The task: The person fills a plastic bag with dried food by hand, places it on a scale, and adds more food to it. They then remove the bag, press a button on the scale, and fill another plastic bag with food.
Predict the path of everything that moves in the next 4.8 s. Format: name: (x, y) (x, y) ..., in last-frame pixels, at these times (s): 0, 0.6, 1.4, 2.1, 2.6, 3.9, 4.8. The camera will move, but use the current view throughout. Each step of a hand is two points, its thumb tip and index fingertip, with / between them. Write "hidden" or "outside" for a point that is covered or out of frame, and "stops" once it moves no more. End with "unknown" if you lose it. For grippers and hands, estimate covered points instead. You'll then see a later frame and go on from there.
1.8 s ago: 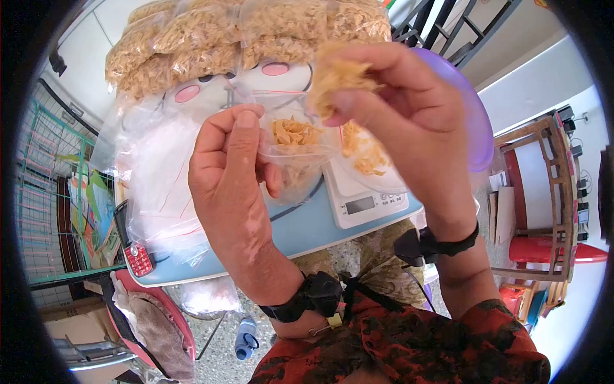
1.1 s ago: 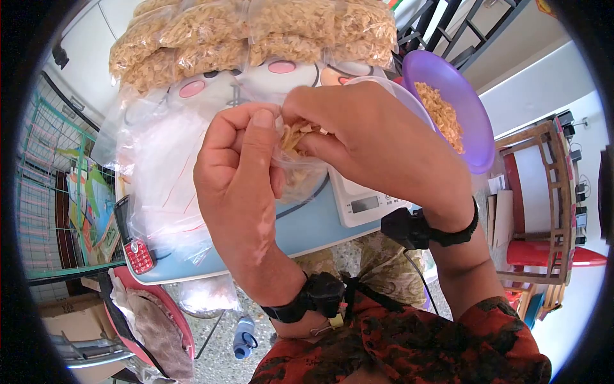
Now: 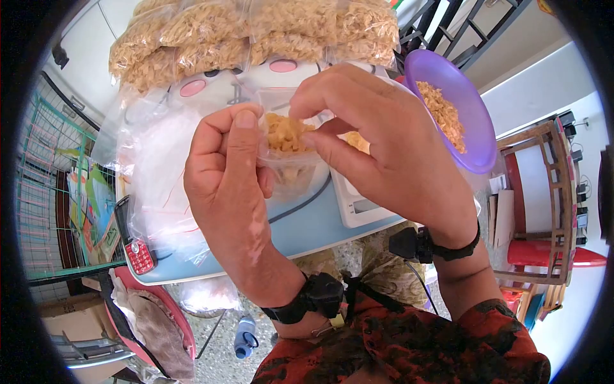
clear zip bag of dried food: (290, 149) (291, 157) (285, 162) (265, 122) (275, 128) stops
left hand: (241, 110)/(251, 113) (244, 109)/(252, 112) (212, 112)/(218, 106) (237, 108)/(237, 124) (229, 110)/(234, 116) (216, 107)/(226, 118) (214, 110)/(224, 120)
right hand: (318, 135)/(307, 113) (313, 132)/(295, 123) (290, 117)/(310, 118) (286, 124)/(300, 135) (314, 92)/(329, 85) (387, 129)/(386, 119) (372, 142)/(362, 125)

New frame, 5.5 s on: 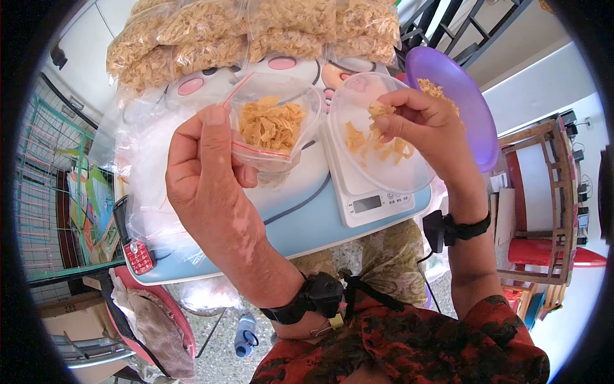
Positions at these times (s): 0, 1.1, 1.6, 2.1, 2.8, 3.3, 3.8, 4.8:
clear zip bag of dried food: (273, 130) (290, 136) (274, 160) (273, 156) (283, 132) stops
handful of dried yellow strips: (381, 115) (291, 72) (266, 123) hidden hidden hidden hidden hidden
handful of dried yellow strips: (374, 146) (374, 146) (374, 146) (374, 146) (374, 146) (368, 144) (367, 132) (373, 138)
left hand: (212, 107)/(224, 116) (233, 102)/(241, 112) (233, 107)/(241, 115) (226, 105)/(235, 114) (223, 106)/(232, 115) (221, 109)/(229, 116) unknown
right hand: (382, 122)/(378, 115) (308, 83)/(303, 61) (276, 130)/(276, 116) (287, 141)/(279, 129) (402, 136)/(398, 128) (393, 153)/(388, 151) (375, 141)/(367, 117) (373, 160)/(369, 130)

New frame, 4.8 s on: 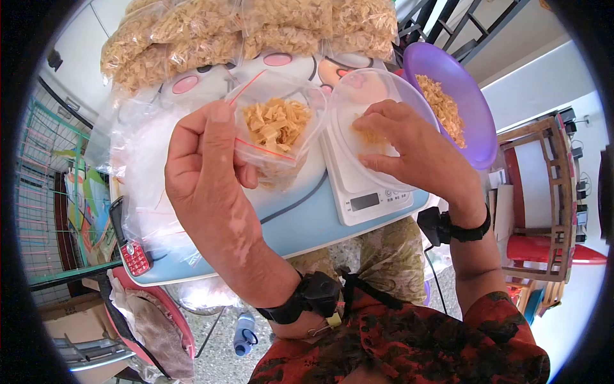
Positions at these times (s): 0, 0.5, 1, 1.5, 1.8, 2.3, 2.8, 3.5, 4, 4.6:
clear zip bag of dried food: (277, 130) (276, 130) (275, 131) (282, 131) (289, 133) (281, 145) (274, 147) (278, 139) stops
handful of dried yellow strips: (370, 135) (368, 138) (370, 139) (392, 103) (401, 89) (278, 103) hidden hidden hidden hidden
left hand: (217, 103)/(227, 111) (216, 103)/(225, 111) (213, 105)/(223, 112) (217, 103)/(226, 111) (232, 101)/(240, 109) (229, 102)/(240, 109) (224, 105)/(233, 113) (221, 106)/(230, 113) stops
right hand: (370, 158)/(366, 127) (369, 146)/(366, 133) (373, 138)/(370, 134) (403, 96)/(396, 86) (415, 81)/(406, 72) (299, 106)/(294, 90) (287, 136)/(283, 123) (331, 128)/(298, 113) (374, 151)/(379, 133) (371, 144)/(377, 142)

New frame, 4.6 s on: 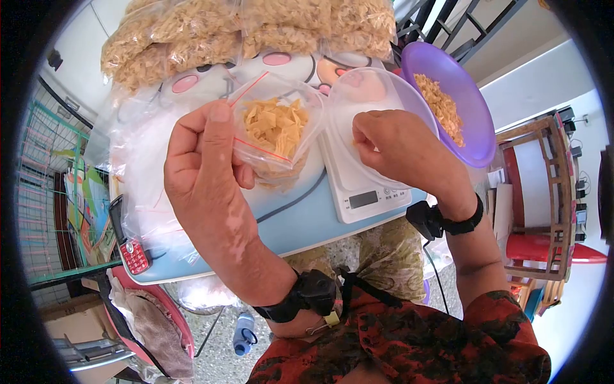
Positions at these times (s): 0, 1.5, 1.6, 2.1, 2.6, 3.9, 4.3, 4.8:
clear zip bag of dried food: (276, 132) (261, 118) (259, 115) (282, 142) (464, 329) (490, 373) (496, 370) (493, 339)
left hand: (216, 102)/(226, 111) (215, 110)/(218, 113) (211, 109)/(216, 112) (174, 140)/(206, 155) outside outside/(500, 371) outside/(507, 370) (504, 329)/(506, 314)
right hand: (369, 142)/(375, 140) (290, 173)/(267, 142) (296, 171)/(275, 143) (322, 204)/(334, 175) (447, 313)/(488, 292) (515, 339)/(528, 332) (502, 373)/(528, 318) (532, 315)/(521, 302)

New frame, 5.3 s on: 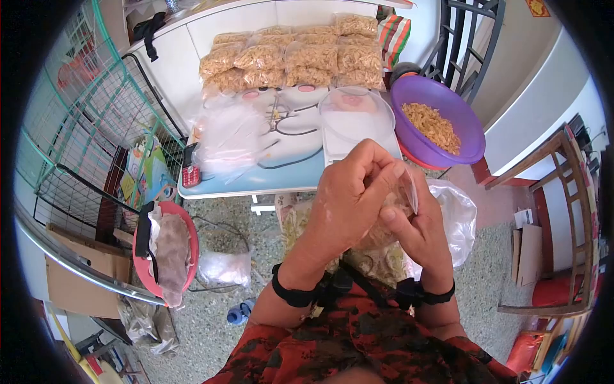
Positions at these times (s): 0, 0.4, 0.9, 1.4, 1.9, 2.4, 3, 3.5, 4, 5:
clear zip bag of dried food: (393, 206) (405, 208) (437, 184) (446, 192) (419, 168) (418, 171) (426, 166) (434, 163) (429, 166) (460, 116)
left hand: (397, 168)/(388, 170) (413, 163)/(420, 165) (436, 189)/(419, 131) (454, 209)/(447, 148) (424, 156)/(401, 112) (437, 159)/(403, 113) (422, 141)/(404, 117) (425, 168)/(412, 156) (414, 138)/(406, 139) (292, 103)/(304, 107)
right hand: (378, 214)/(392, 163) (396, 209)/(406, 172) (455, 168)/(440, 153) (460, 180)/(446, 165) (411, 211)/(452, 148) (394, 212)/(437, 159) (404, 207)/(443, 165) (414, 201)/(458, 168) (407, 204)/(452, 166) (459, 141)/(468, 117)

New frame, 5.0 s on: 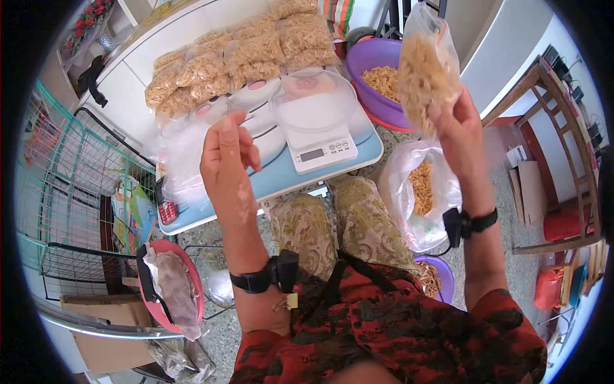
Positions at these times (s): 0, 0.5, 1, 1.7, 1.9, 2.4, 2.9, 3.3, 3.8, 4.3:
clear zip bag of dried food: (427, 75) outside outside (294, 6) (291, 6) (290, 8) (293, 6) (291, 6) (286, 6) (291, 0)
left hand: (224, 120)/(243, 117) (243, 154)/(239, 150) (247, 155)/(245, 151) (248, 153)/(246, 153) (248, 157)/(246, 155) (248, 156)/(246, 155) (248, 156)/(246, 153) stops
right hand: (432, 106)/(436, 73) (384, 17)/(383, 4) (331, 4)/outside (310, 10)/outside (307, 11)/outside (305, 14)/outside (306, 17)/outside (307, 16)/outside (298, 22)/(296, 20) (327, 4)/(323, 2)

